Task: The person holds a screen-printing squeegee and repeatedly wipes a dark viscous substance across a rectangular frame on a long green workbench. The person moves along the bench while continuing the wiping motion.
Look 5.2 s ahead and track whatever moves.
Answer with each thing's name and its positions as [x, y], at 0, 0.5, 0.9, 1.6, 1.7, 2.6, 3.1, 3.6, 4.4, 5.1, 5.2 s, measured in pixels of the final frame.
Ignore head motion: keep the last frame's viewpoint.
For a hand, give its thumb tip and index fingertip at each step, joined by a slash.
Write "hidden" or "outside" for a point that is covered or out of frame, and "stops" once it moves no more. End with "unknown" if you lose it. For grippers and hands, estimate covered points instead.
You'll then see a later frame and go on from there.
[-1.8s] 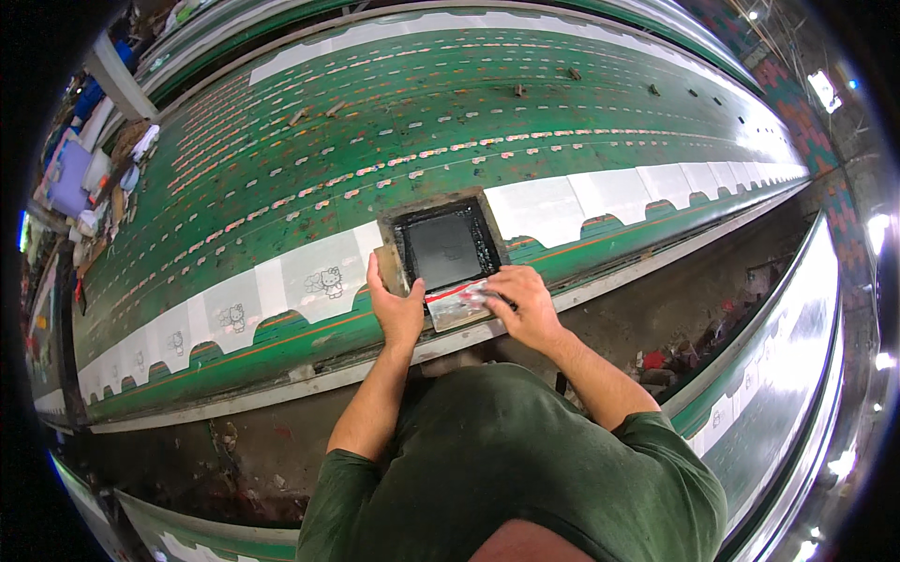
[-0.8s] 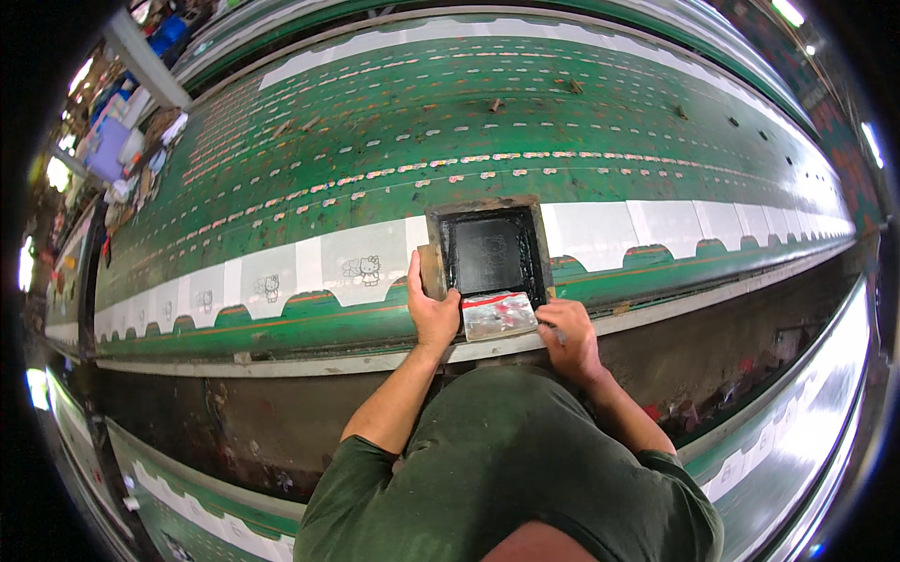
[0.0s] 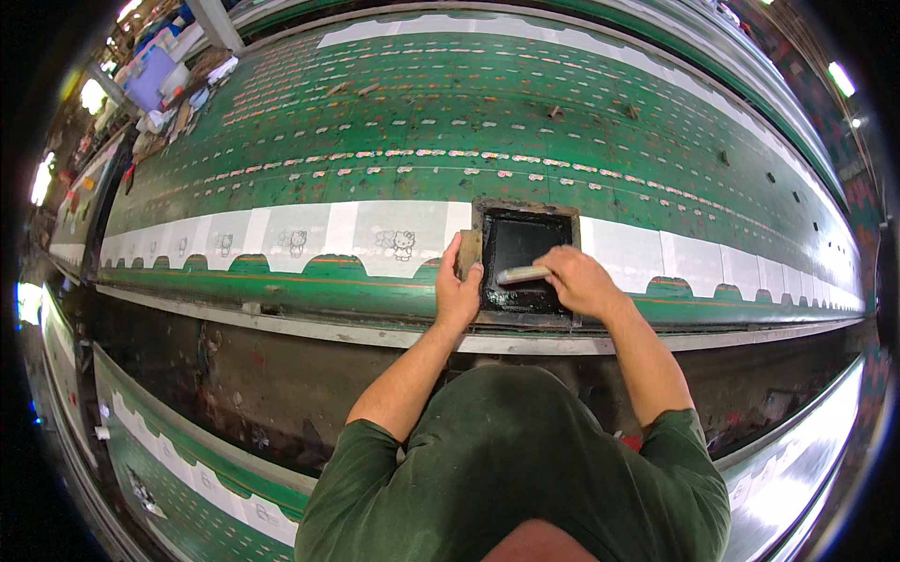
square wooden screen-printing frame with black ink: [525, 264] [519, 266] [520, 261] [521, 262] [521, 261] [591, 263] [621, 271] [618, 271] [621, 272] [642, 270] [657, 270]
metal squeegee with red blade: [526, 275] [520, 258] [520, 309] [523, 312] [525, 311] [590, 317] [633, 317] [631, 298] [624, 312] [638, 322] [655, 321]
left hand: [479, 267]/[454, 233] [475, 268]/[454, 234] [471, 264]/[451, 232] [472, 267]/[451, 236] [477, 267]/[453, 235] [551, 280]/[525, 236] [587, 285]/[565, 242] [578, 274]/[561, 244] [581, 273]/[567, 242] [609, 291]/[592, 248] [627, 291]/[612, 249]
right hand: [548, 276]/[538, 267] [544, 271]/[521, 255] [531, 332]/[517, 312] [559, 321]/[558, 311] [566, 322]/[565, 309] [624, 332]/[625, 320] [641, 341]/[640, 323] [643, 299]/[632, 291] [635, 328]/[623, 311] [672, 329]/[672, 317] [683, 329]/[683, 316]

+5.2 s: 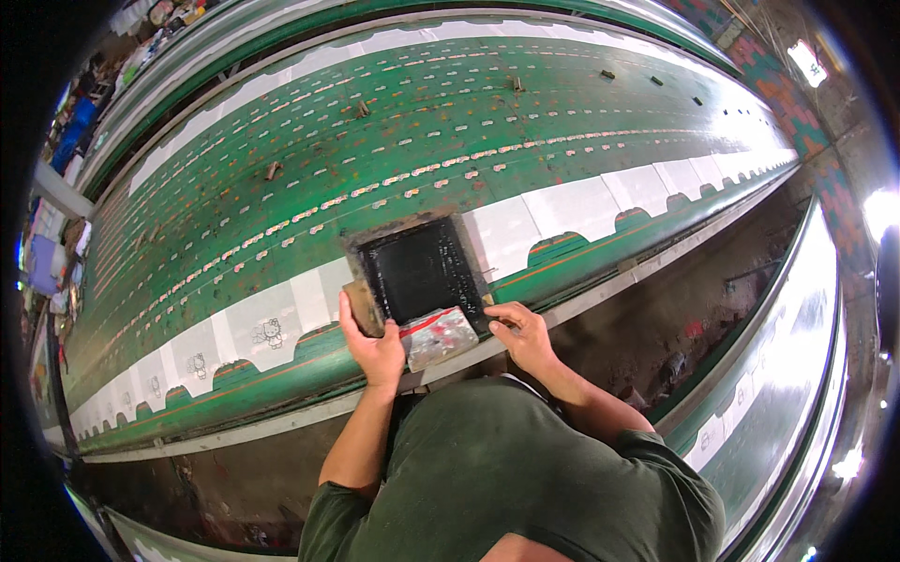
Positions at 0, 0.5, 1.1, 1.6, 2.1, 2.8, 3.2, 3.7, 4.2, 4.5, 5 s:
square wooden screen-printing frame with black ink: [416, 281] [497, 256] [495, 258] [495, 261] [494, 258] [566, 227] [591, 221] stops
metal squeegee with red blade: [439, 339] [515, 305] [510, 283] [492, 251] [512, 303] [581, 276] [611, 260] [604, 253] [579, 197] [591, 230] [609, 260]
left hand: [387, 322]/[342, 292] [462, 292]/[420, 261] [462, 284]/[421, 260] [453, 283]/[424, 262] [460, 280]/[423, 258] [535, 261]/[500, 229] [560, 252]/[529, 221] [559, 246]/[527, 222] [551, 242]/[525, 221] [555, 241]/[529, 220] [563, 242]/[529, 220]
right hand: [492, 327]/[487, 312] [556, 315]/[550, 300] [526, 282]/[512, 277] [515, 259]/[493, 250] [532, 317]/[517, 302] [617, 274]/[613, 261] [635, 273]/[632, 258] [618, 253]/[607, 248] [594, 198]/[576, 191] [609, 236]/[592, 227] [621, 275]/[613, 257]

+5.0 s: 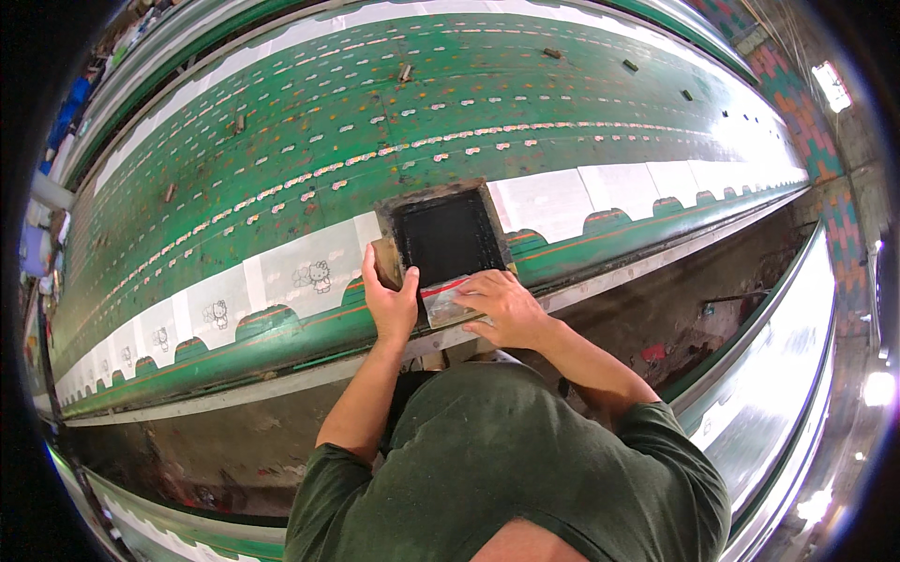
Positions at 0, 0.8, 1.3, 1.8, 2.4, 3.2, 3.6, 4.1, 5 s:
square wooden screen-printing frame with black ink: [446, 247] [551, 217] [550, 220] [553, 221] [556, 222] [541, 228] [544, 222] [559, 217] [636, 201]
metal squeegee with red blade: [456, 301] [563, 267] [569, 263] [589, 209] [572, 195] [549, 215] [568, 258] [572, 259] [652, 234]
left hand: [410, 271]/[368, 245] [515, 246]/[480, 211] [521, 241]/[485, 209] [517, 232]/[493, 203] [522, 233]/[496, 202] [500, 241]/[476, 226] [503, 235]/[478, 218] [522, 247]/[485, 219] [607, 223]/[582, 193]
right hand: [472, 321]/[460, 298] [606, 270]/[602, 256] [578, 280]/[568, 263] [592, 225]/[594, 218] [576, 205]/[579, 200] [564, 220]/[547, 211] [582, 266]/[565, 256] [590, 266]/[580, 252] [660, 242]/[656, 231]

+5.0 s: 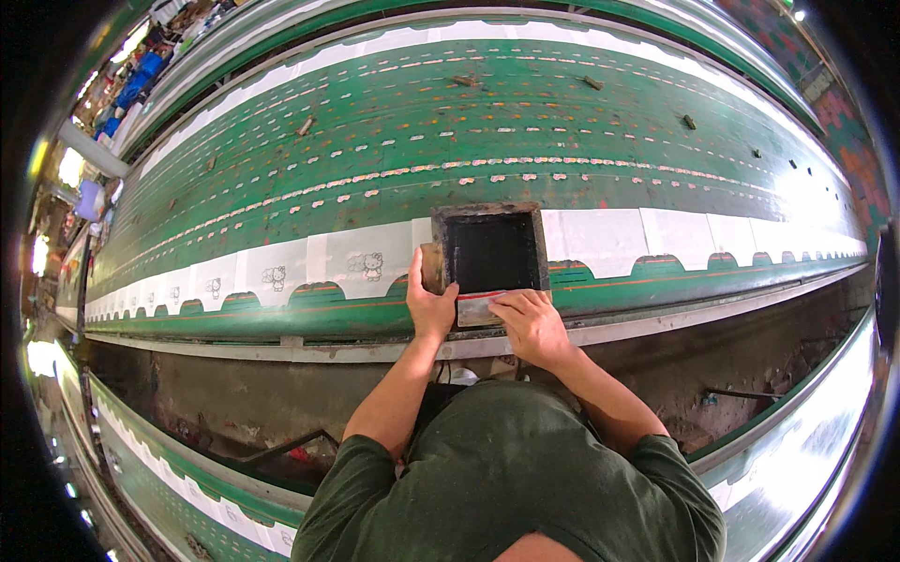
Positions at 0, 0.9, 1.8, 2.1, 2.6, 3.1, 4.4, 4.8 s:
square wooden screen-printing frame with black ink: [489, 263] [498, 268] [551, 255] [604, 253] [604, 255] [606, 263] [677, 252] [693, 252]
metal squeegee with red blade: [489, 309] [495, 259] [551, 312] [607, 303] [614, 298] [607, 222] [680, 296] [699, 289]
left hand: [452, 285]/[418, 247] [454, 279]/[432, 252] [510, 278]/[476, 240] [565, 274]/[535, 239] [570, 271]/[542, 237] [565, 264]/[545, 241] [647, 269]/[627, 233] [661, 267]/[643, 232]
right hand: [509, 321]/[494, 306] [516, 268]/[491, 256] [594, 319]/[595, 301] [644, 312]/[644, 296] [627, 307]/[616, 296] [623, 230]/[607, 219] [708, 303]/[705, 293] [708, 313]/[708, 294]

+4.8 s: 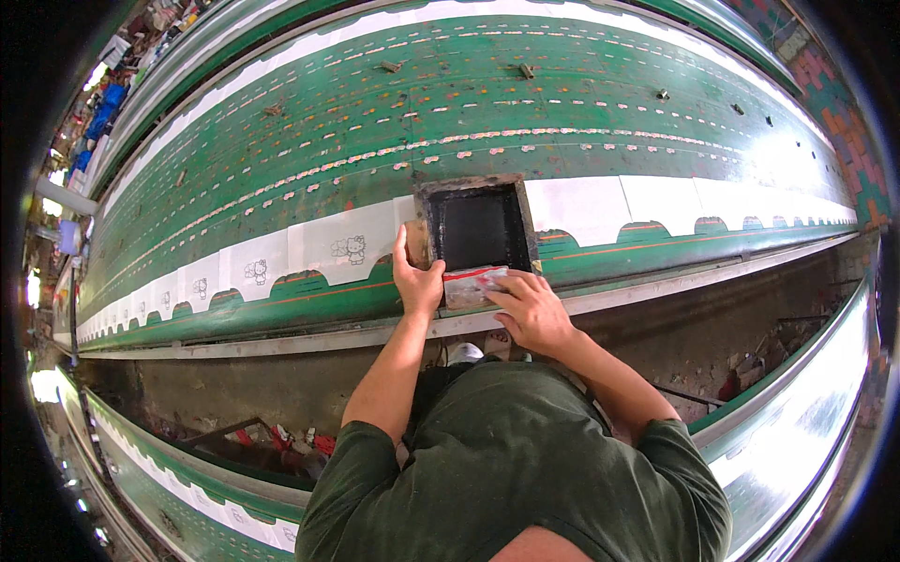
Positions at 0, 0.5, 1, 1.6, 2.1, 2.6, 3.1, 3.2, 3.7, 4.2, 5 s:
square wooden screen-printing frame with black ink: [475, 237] [480, 240] [479, 240] [478, 237] [574, 224] [584, 225] [589, 226] [588, 228] [590, 227] [635, 218] [665, 218]
metal squeegee with red blade: [477, 287] [479, 237] [477, 259] [485, 289] [580, 274] [598, 268] [587, 192] [587, 195] [601, 270] [641, 267] [679, 257]
left hand: [437, 260]/[402, 224] [429, 247]/[408, 224] [433, 250]/[412, 225] [439, 259]/[405, 226] [536, 245]/[505, 210] [549, 242]/[519, 207] [550, 233]/[524, 209] [549, 235]/[523, 210] [558, 238]/[525, 212] [603, 238]/[576, 203] [644, 233]/[621, 201]
right hand: [500, 317]/[490, 293] [497, 235]/[481, 231] [498, 268]/[474, 254] [529, 289]/[531, 271] [622, 284]/[621, 269] [606, 284]/[597, 265] [606, 199]/[587, 191] [605, 202]/[586, 192] [614, 288]/[602, 270] [675, 269]/[672, 258] [686, 265]/[679, 253]

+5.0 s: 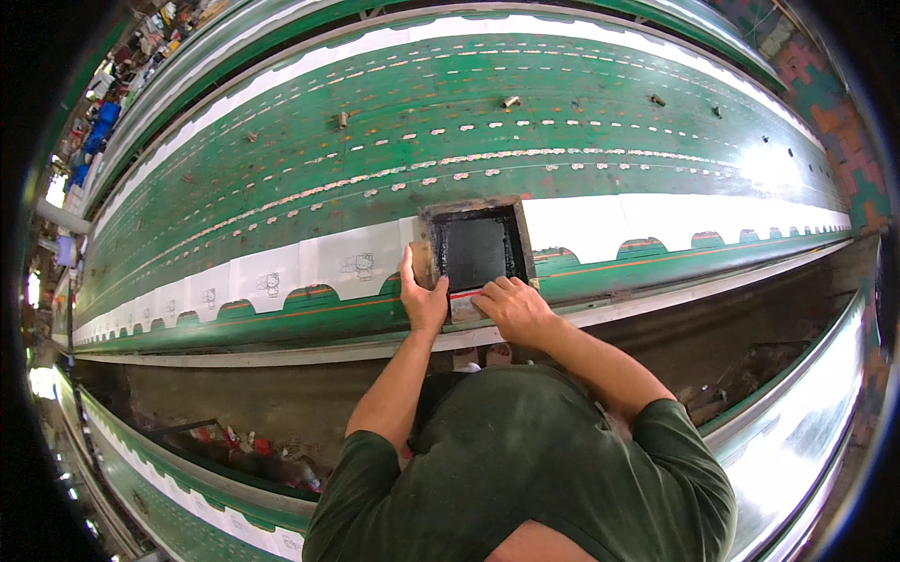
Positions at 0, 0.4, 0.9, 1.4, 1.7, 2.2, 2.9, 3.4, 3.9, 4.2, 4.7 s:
square wooden screen-printing frame with black ink: [477, 257] [480, 259] [479, 260] [477, 256] [545, 242] [591, 244] [591, 246] [587, 246] [595, 238] [623, 232] [673, 234]
metal squeegee with red blade: [480, 305] [473, 225] [475, 296] [481, 307] [548, 293] [603, 288] [596, 246] [595, 264] [604, 283] [625, 279] [677, 273]
left hand: [443, 278]/[406, 246] [435, 271]/[415, 245] [433, 274]/[412, 248] [440, 278]/[408, 244] [505, 265]/[475, 228] [551, 264]/[522, 230] [552, 252]/[530, 228] [550, 255]/[528, 231] [554, 258]/[524, 228] [589, 251]/[566, 215] [638, 251]/[618, 218]
right hand: [493, 314]/[480, 300] [491, 229]/[473, 221] [494, 311]/[470, 296] [525, 313]/[529, 291] [584, 304]/[587, 284] [630, 301]/[629, 283] [612, 244]/[601, 241] [611, 278]/[594, 260] [625, 293]/[626, 274] [662, 286]/[659, 274] [706, 287]/[705, 273]

